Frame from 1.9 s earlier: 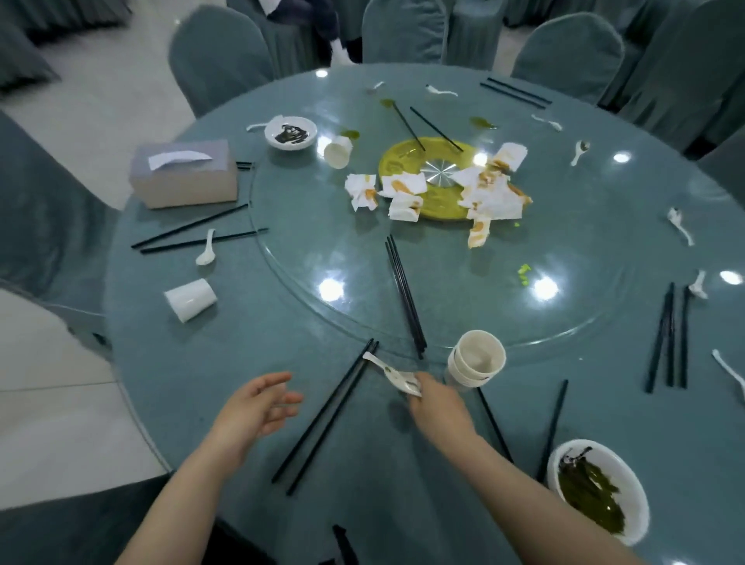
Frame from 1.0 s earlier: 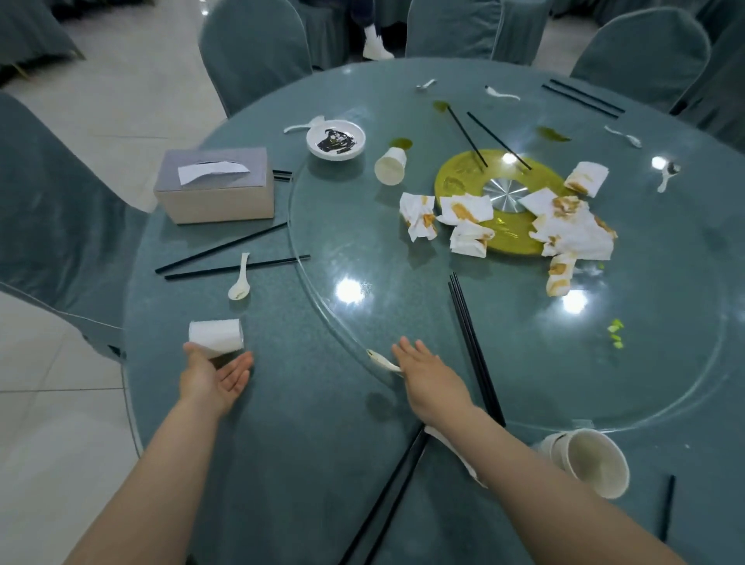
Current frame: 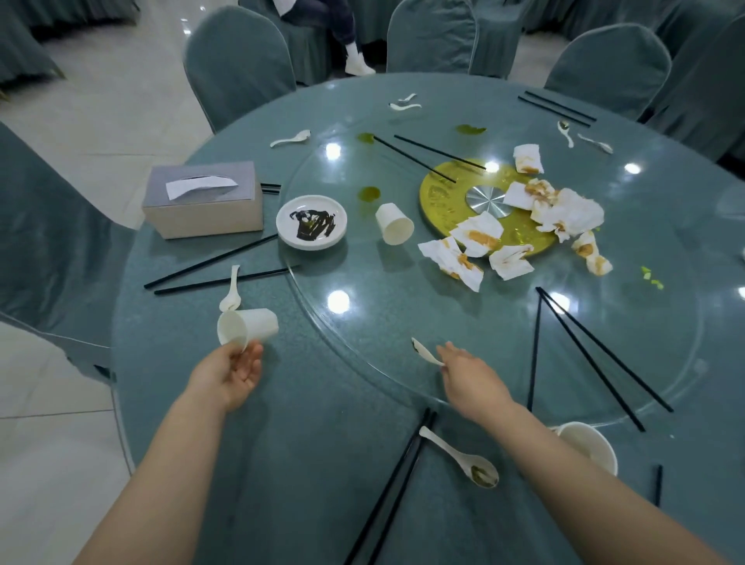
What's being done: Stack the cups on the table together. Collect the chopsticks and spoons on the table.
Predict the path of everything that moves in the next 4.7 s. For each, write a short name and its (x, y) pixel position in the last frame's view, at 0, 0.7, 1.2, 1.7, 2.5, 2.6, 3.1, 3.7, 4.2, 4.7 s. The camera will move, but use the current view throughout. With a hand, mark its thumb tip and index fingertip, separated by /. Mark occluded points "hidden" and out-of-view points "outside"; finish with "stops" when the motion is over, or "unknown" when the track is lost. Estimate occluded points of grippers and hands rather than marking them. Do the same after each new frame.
white paper cup: (248, 327) (336, 299) (386, 291) (390, 296) (489, 386) (501, 399) (604, 447) (609, 452) stops
white paper cup: (395, 224) (395, 224) (395, 224) (488, 266) (634, 460) (623, 465) (589, 472) stops
white soup spoon: (426, 353) (449, 358) (504, 309) (493, 268) (597, 458) (593, 463) (736, 517) outside outside (499, 543)
white soup spoon: (464, 460) (464, 460) (464, 460) (464, 460) (464, 460) (464, 460) (464, 460) (470, 471) (499, 561) (494, 524)
black chopsticks: (393, 487) (393, 487) (393, 487) (393, 487) (393, 487) (393, 487) (393, 487) (393, 487) (393, 487) (385, 474)
left hand: (242, 348)/(246, 344) (318, 317)/(326, 316) (367, 304)/(372, 305) (369, 309)/(374, 310) (454, 391)/(460, 396) (464, 402)/(469, 407) (581, 441)/(572, 431) (457, 458)/(462, 452) (473, 545)/(474, 558) (352, 537)/(329, 482)
right hand: (448, 365)/(440, 361) (469, 373)/(460, 358) (518, 337)/(502, 332) (481, 287)/(484, 296) (616, 479)/(597, 460) (599, 492)/(585, 458) outside/(716, 527) outside outside (495, 562)/(509, 552)

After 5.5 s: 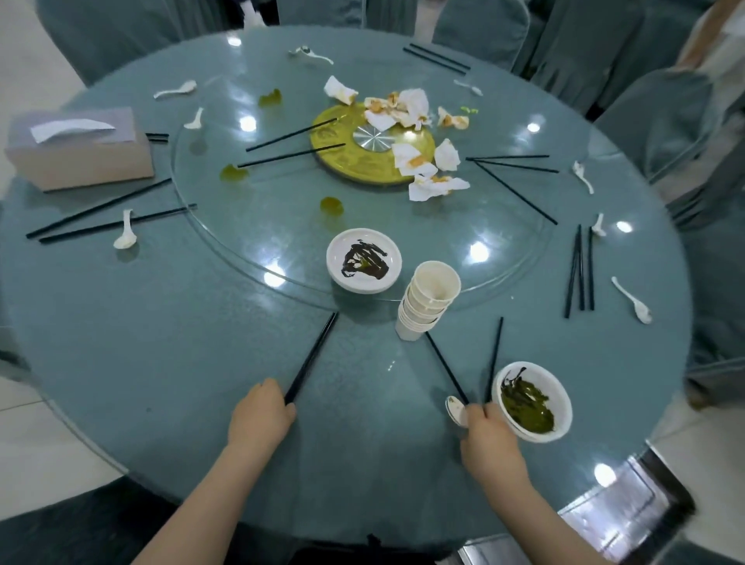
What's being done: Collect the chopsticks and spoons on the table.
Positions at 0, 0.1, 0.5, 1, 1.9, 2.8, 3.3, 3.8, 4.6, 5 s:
white soup spoon: (458, 411) (468, 421) (469, 441) (500, 479) outside outside outside outside (115, 240) (111, 240)
white soup spoon: (126, 233) (126, 233) (126, 233) (126, 233) (126, 233) (126, 233) (126, 233) (126, 233) (131, 218) (125, 245)
black chopsticks: (307, 363) (309, 367) (300, 455) (315, 520) outside outside outside outside (46, 185) (129, 206)
black chopsticks: (471, 375) (476, 379) (489, 407) (518, 456) hidden hidden hidden hidden hidden hidden
left hand: (290, 399)/(276, 400) (290, 410)/(277, 415) (308, 484)/(298, 497) (337, 557)/(352, 544) outside outside outside outside outside (59, 197)/(64, 204)
right hand: (471, 432)/(468, 413) (476, 439)/(476, 423) (481, 456)/(485, 427) (488, 503)/(499, 522) outside outside outside outside (119, 246)/(124, 232) (131, 246)/(126, 241)

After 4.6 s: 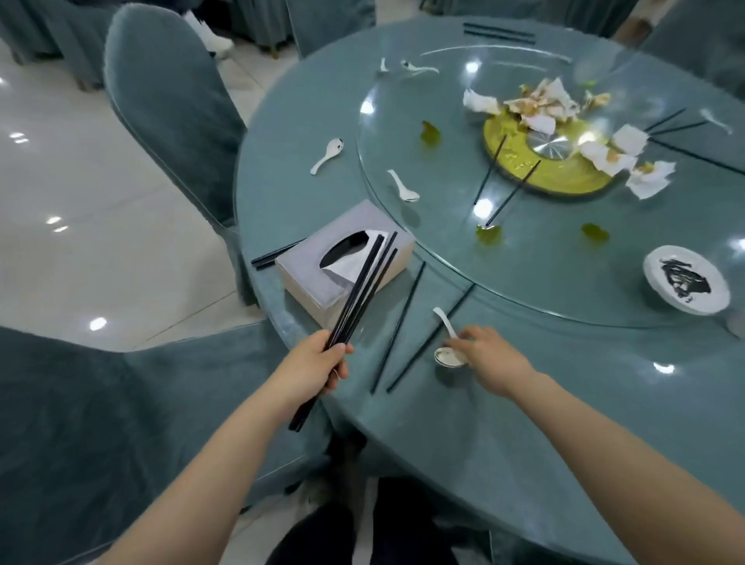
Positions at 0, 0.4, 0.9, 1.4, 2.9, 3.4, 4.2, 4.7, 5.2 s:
white soup spoon: (449, 356) (444, 358) (481, 352) (483, 347) (478, 164) (482, 168) (436, 195) (222, 338) (199, 348)
white soup spoon: (447, 325) (464, 357) (502, 351) hidden hidden hidden hidden hidden hidden
black chopsticks: (347, 326) (406, 306) (429, 304) (423, 330) (384, 205) (369, 213) (276, 288) (147, 377) (172, 360)
black chopsticks: (414, 332) (414, 332) (447, 313) (447, 321) hidden hidden hidden hidden hidden
black chopsticks: (502, 183) (502, 183) (502, 183) (502, 183) (483, 171) (467, 168) (426, 207) (226, 369) (223, 388)
left hand: (338, 345)/(350, 351) (385, 335)/(381, 339) (424, 343)/(401, 333) (404, 357)/(396, 350) (393, 219)/(395, 223) (384, 220)/(383, 226) (297, 278)/(302, 289) (164, 361)/(175, 367) (184, 346)/(204, 338)
right hand: (471, 362)/(445, 343) (479, 357)/(460, 353) (516, 353)/(502, 342) (504, 351)/(489, 324) (479, 179)/(487, 178) (483, 187)/(487, 186) (425, 226)/(433, 228) (220, 381)/(237, 387) (213, 383)/(236, 374)

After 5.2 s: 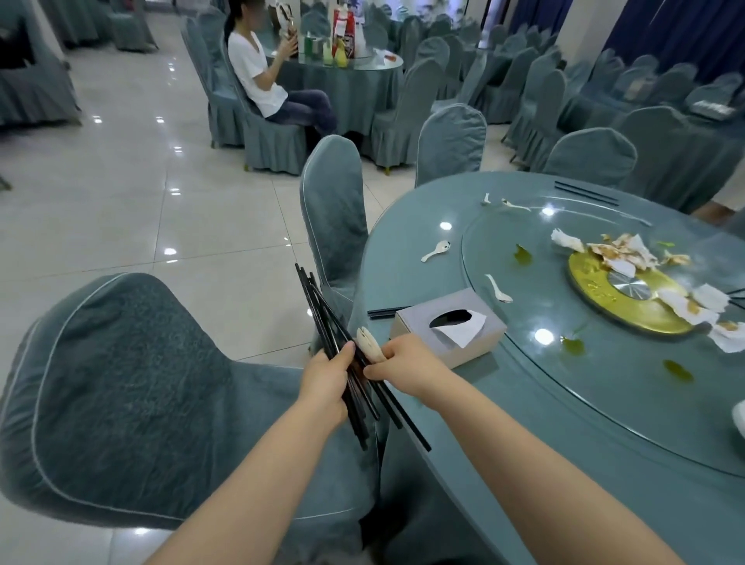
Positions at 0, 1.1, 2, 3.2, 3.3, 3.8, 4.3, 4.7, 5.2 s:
white soup spoon: (370, 345) (189, 289) outside (237, 189) (257, 193) (325, 215) (384, 274) (415, 306) (406, 296)
black chopsticks: (335, 353) (12, 359) outside (158, 121) (189, 118) (306, 122) (373, 156) (399, 178) (401, 185)
black chopsticks: (385, 312) (385, 312) (385, 312) (385, 312) (385, 312) (385, 312) (412, 302) (423, 338) (421, 322)
left hand: (348, 345)/(357, 345) (20, 344)/(27, 339) outside (166, 120)/(166, 119) (197, 117)/(196, 116) (310, 124)/(309, 123) (383, 155)/(382, 157) (413, 177)/(407, 182) (410, 188)/(407, 189)
right hand: (365, 375)/(394, 368) (181, 314)/(173, 320) outside (230, 197)/(224, 205) (252, 202)/(240, 209) (316, 217)/(314, 224) (373, 284)/(358, 276) (400, 305)/(404, 310) (394, 297)/(392, 295)

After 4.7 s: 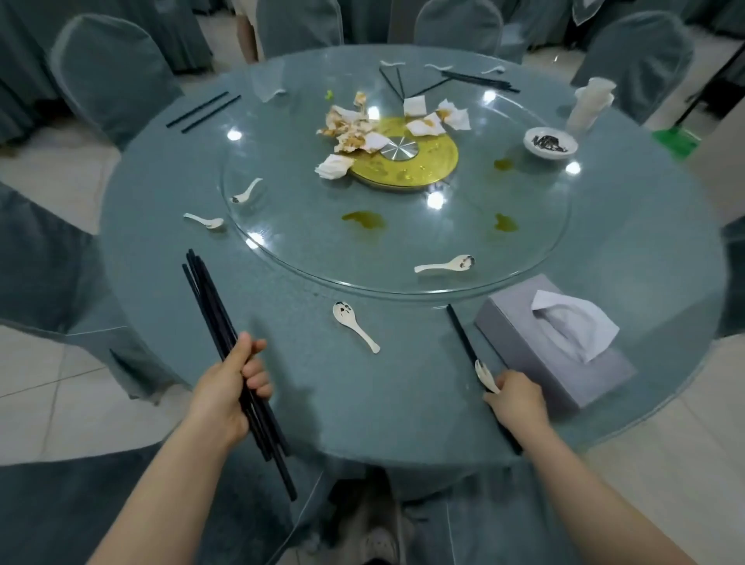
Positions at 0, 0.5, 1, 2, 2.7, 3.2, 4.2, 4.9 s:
white soup spoon: (485, 375) (479, 386) (271, 362) (342, 314) (424, 262) (404, 248) (408, 282) (404, 266)
white soup spoon: (354, 325) (354, 325) (354, 325) (339, 307) (416, 270) (405, 266) hidden hidden
white soup spoon: (448, 266) (448, 266) (448, 266) (448, 266) (459, 261) (463, 260) (457, 263) (414, 244)
black chopsticks: (236, 361) (231, 361) (217, 370) (203, 359) (283, 303) (268, 295) (264, 306) (263, 313)
black chopsticks: (480, 370) (459, 369) (283, 369) hidden hidden hidden hidden hidden
left hand: (246, 330)/(262, 344) (247, 342)/(260, 348) (235, 353)/(251, 352) (210, 343)/(220, 341) (290, 289)/(299, 288) (273, 281)/(281, 277) (272, 293)/(282, 290) (271, 302)/(280, 298)
right hand: (484, 397)/(491, 392) (475, 406)/(480, 408) (261, 394)/(274, 402) (352, 326)/(357, 322) (438, 278)/(428, 273) (426, 258)/(418, 263) (427, 283)/(416, 276) (421, 268)/(417, 265)

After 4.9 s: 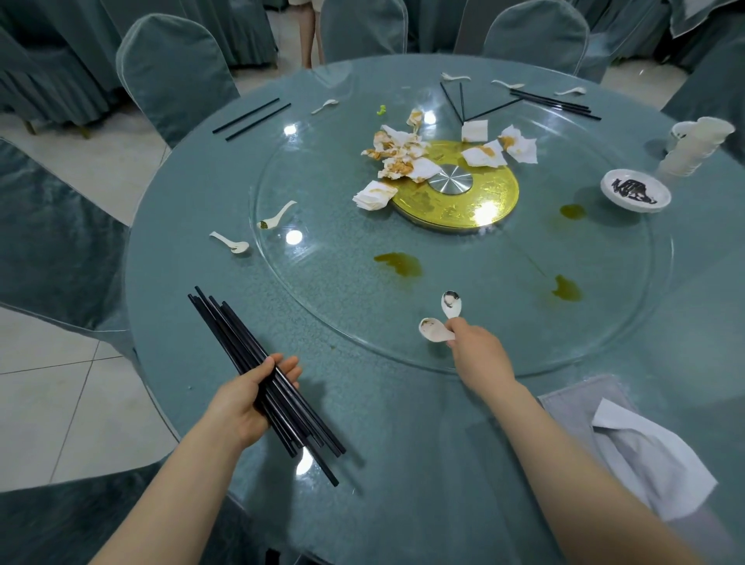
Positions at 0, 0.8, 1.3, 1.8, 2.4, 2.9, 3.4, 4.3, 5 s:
white soup spoon: (436, 331) (462, 302) (393, 317) (102, 471) outside outside outside (222, 247) (237, 226)
black chopsticks: (264, 376) (242, 389) (174, 416) outside outside outside outside (67, 128) (106, 123)
left hand: (276, 362)/(287, 360) (254, 373)/(266, 369) (188, 399)/(199, 392) outside outside outside outside (58, 140)/(54, 145) (101, 132)/(98, 132)
right hand: (456, 338)/(451, 331) (457, 310)/(471, 325) (415, 333)/(408, 344) (124, 498)/(106, 488) outside outside outside (210, 270)/(202, 267) (227, 243)/(228, 241)

